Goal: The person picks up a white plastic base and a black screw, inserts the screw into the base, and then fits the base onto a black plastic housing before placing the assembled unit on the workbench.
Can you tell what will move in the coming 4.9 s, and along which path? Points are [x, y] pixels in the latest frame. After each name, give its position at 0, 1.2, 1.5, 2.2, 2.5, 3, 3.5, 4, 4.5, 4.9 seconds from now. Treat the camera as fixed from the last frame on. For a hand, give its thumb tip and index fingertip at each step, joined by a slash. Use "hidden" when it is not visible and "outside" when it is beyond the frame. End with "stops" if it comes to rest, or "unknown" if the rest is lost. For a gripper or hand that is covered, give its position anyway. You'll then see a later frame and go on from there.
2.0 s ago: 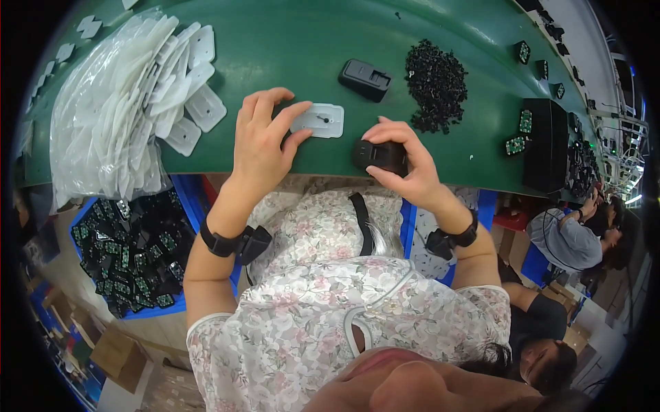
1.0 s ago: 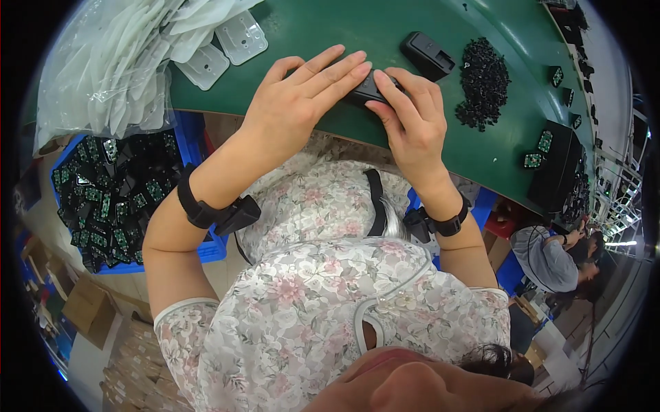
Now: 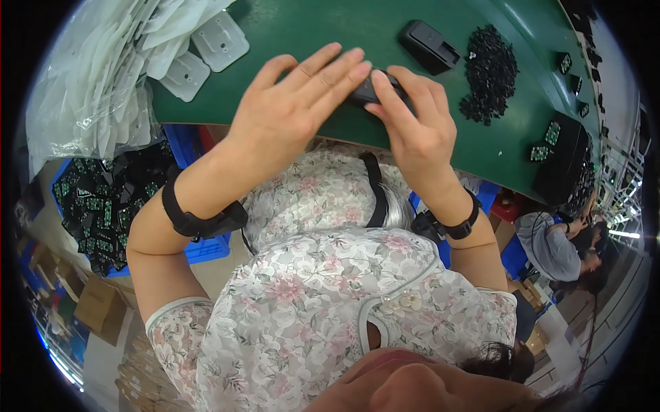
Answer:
black plastic housing: [369, 89] outside outside outside outside stops
white plastic base: hidden hidden hidden hidden outside outside outside [475, 9] [473, 5] outside
small black screw: hidden hidden hidden hidden hidden hidden [483, 2] [481, 3] [461, 2] [468, 4]
left hand: [314, 94]/[361, 62] [353, 22]/outside outside outside outside outside outside [464, 7]/outside [467, 8]/[467, 5] [466, 4]/[462, 3]
right hand: [374, 104]/[374, 75] outside outside outside [470, 49]/[478, 45] [501, 23]/[496, 17] [486, 6]/[477, 6] [489, 21]/[497, 17] [471, 22]/[476, 25] [471, 18]/[477, 18]

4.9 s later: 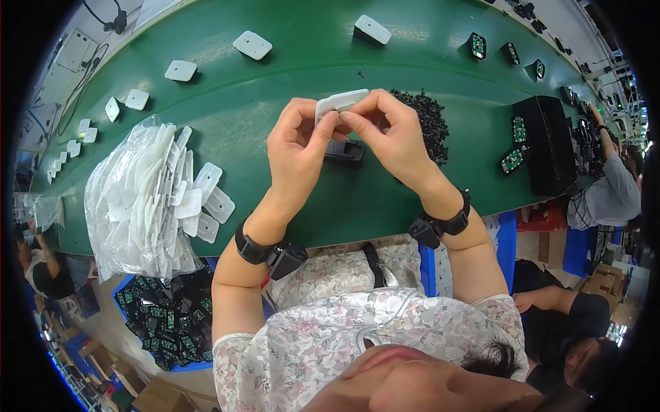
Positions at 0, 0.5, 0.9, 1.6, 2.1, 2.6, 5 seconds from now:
black plastic housing: [342, 151] [342, 151] [334, 149] [313, 146] [300, 154] [293, 118] [394, 48]
white plastic base: [340, 105] [350, 115] [281, 139] [295, 159] [297, 145] [299, 131] [398, 41]
small black screw: [338, 112] [342, 117] [278, 130] hidden hidden hidden hidden
left hand: [333, 116]/[333, 115] [334, 117]/[339, 114] [269, 112]/[272, 112] [285, 161]/[290, 128] [281, 173]/[300, 142] [289, 129]/[282, 118] [194, 133]/[193, 118]
right hand: [347, 118]/[354, 113] [348, 122]/[357, 111] [336, 154]/[337, 124] [328, 144]/[318, 125] [323, 152]/[306, 138] [314, 113]/[306, 103] [382, 111]/[389, 111]

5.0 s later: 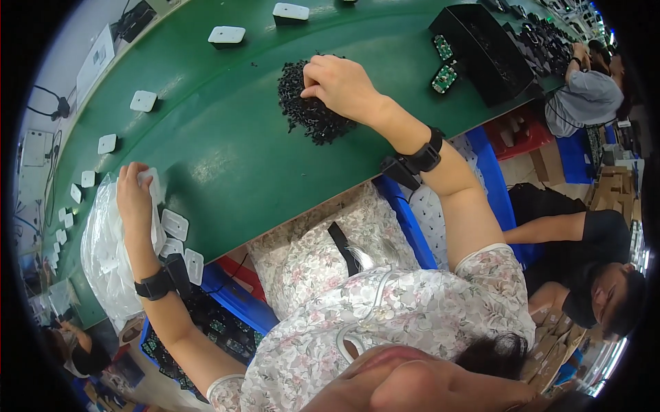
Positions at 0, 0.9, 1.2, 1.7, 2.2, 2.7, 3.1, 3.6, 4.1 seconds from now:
black plastic housing: [444, 78] [444, 78] [444, 78] [444, 78] [444, 78] [412, 84] [406, 81] [404, 82] [313, 108]
white plastic base: [151, 185] [258, 116] [260, 113] [262, 116] [225, 143] [209, 156] [230, 155] [241, 158] [260, 153]
small black screw: hidden [252, 119] [250, 121] [252, 123] [220, 140] [208, 153] [234, 152] [243, 154] [259, 151]
left hand: [146, 177]/[140, 164] [248, 127]/[245, 117] [247, 128]/[250, 123] [247, 128]/[251, 128] [201, 133]/[209, 130] [222, 155]/[194, 144] [223, 172]/[215, 146] [232, 176]/[224, 149] [241, 176]/[235, 145]
right hand: [304, 89]/[312, 86] [261, 118]/[266, 113] [261, 120]/[267, 115] [263, 118]/[267, 95] [323, 86]/[310, 70] [409, 98]/[405, 73] [406, 82]/[413, 73] [412, 73]/[418, 67] [330, 115]/[316, 96]

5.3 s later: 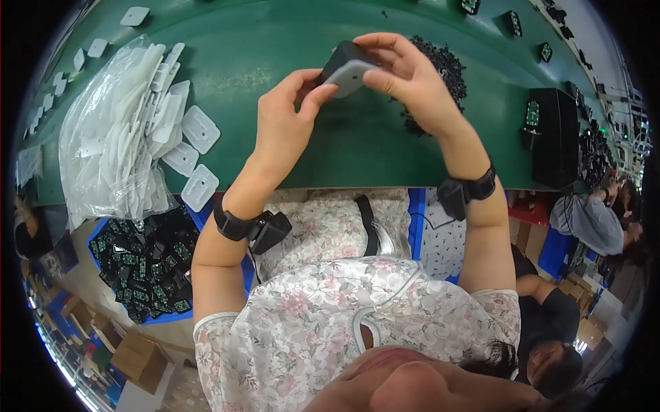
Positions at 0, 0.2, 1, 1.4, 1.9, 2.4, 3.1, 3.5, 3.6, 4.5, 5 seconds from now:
black plastic housing: [345, 60] [316, 13] outside outside stops
white plastic base: [353, 77] [319, 34] outside outside stops
black plastic housing: [469, 4] [469, 4] [469, 4] [469, 4] [469, 4] [469, 4] [469, 4] [469, 4] [469, 4] [458, 11] [374, 63]
white plastic base: [199, 187] [199, 187] [225, 177] [214, 131] [366, 71] [395, 64] [383, 55] [384, 57] [385, 60] [316, 72] [311, 58]
small black screw: hidden hidden hidden hidden hidden [396, 62] [380, 59] [385, 64] [386, 64] [317, 60] [309, 58]
left hand: [335, 91]/[321, 69] [315, 72]/[303, 54] [221, 200]/[211, 161] [212, 133]/[201, 127] [350, 61]/[361, 46] [389, 66]/[401, 53] [378, 66]/[378, 55] [375, 59]/[374, 61] [377, 60]/[376, 64] [315, 39]/[316, 38] [306, 77]/[299, 43]
right hand: [361, 74]/[354, 40] [320, 32]/outside outside [458, 26]/[457, 17] [448, 81]/[454, 76] [411, 62]/[408, 62] [396, 65]/[402, 68] [402, 63]/[419, 55] [402, 63]/[420, 54] outside [386, 69]/[382, 40]

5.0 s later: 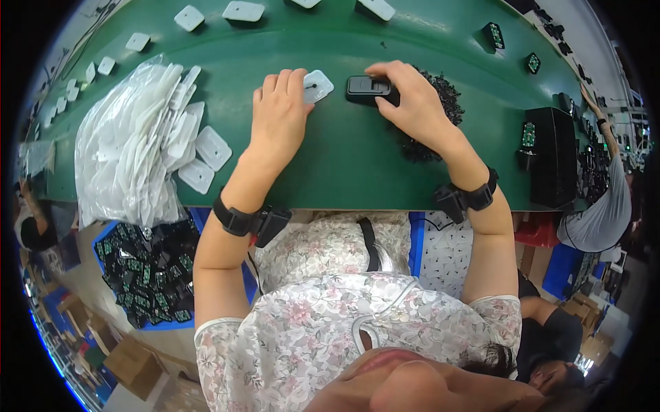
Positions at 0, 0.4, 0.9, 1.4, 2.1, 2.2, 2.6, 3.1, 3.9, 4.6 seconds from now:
black plastic housing: [370, 90] [314, 95] [314, 105] [359, 51] [442, 26] [444, 30] [407, 23] stops
white plastic base: [315, 87] [314, 108] [332, 84] [354, 58] [448, 22] [450, 26] [414, 17] stops
white plastic base: [196, 175] [196, 175] [196, 175] [196, 175] [196, 175] [196, 175] [196, 175] [196, 175] [248, 150] [290, 131]
left hand: [310, 104]/[303, 73] [280, 112]/[294, 76] [282, 126]/[302, 92] [349, 84]/[343, 76] [219, 171]/[239, 139] [222, 163]/[241, 134] [211, 140]/[222, 130] [204, 163]/[206, 142] [245, 155]/[258, 134] [370, 93]/[370, 87]
right hand: [380, 94]/[375, 68] [335, 97]/[320, 75] [331, 111]/[315, 92] [364, 61]/[362, 41] [446, 18]/[445, 17] [456, 15]/[457, 15] [441, 105]/[445, 95] [438, 97]/[440, 93] [417, 101]/[411, 91] [389, 78]/[389, 51]

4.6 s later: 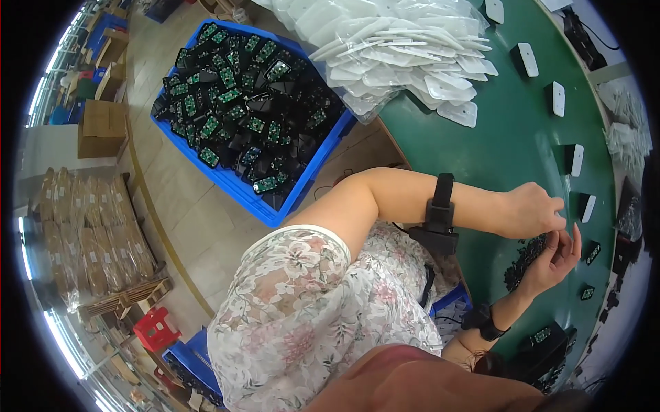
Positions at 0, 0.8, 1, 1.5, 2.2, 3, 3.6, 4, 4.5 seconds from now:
black plastic housing: [591, 252] [591, 252] [591, 252] [591, 252] [591, 252] [591, 252] [597, 241] [557, 316] [516, 329]
white plastic base: [492, 183] [536, 231] [539, 223] [542, 221] [543, 219] [524, 186] [505, 169] [509, 174] [490, 227]
small black screw: hidden hidden [540, 229] [543, 221] [540, 221] [524, 182] [507, 167] [509, 174] [491, 230]
left hand: [541, 226]/[546, 224] [535, 235]/[542, 232] [535, 224]/[550, 218] [534, 221]/[540, 214] [542, 217]/[539, 222] [531, 165]/[528, 165] [512, 170]/[517, 146] [495, 176]/[523, 167] [476, 218]/[505, 223]
right hand: [556, 233]/[573, 222] [542, 239]/[544, 236] [541, 238]/[542, 236] [543, 233]/[545, 234] [541, 231]/[554, 233] [546, 217]/[549, 214] [589, 238]/[601, 240] [556, 307]/[566, 309] [513, 329]/[525, 335]

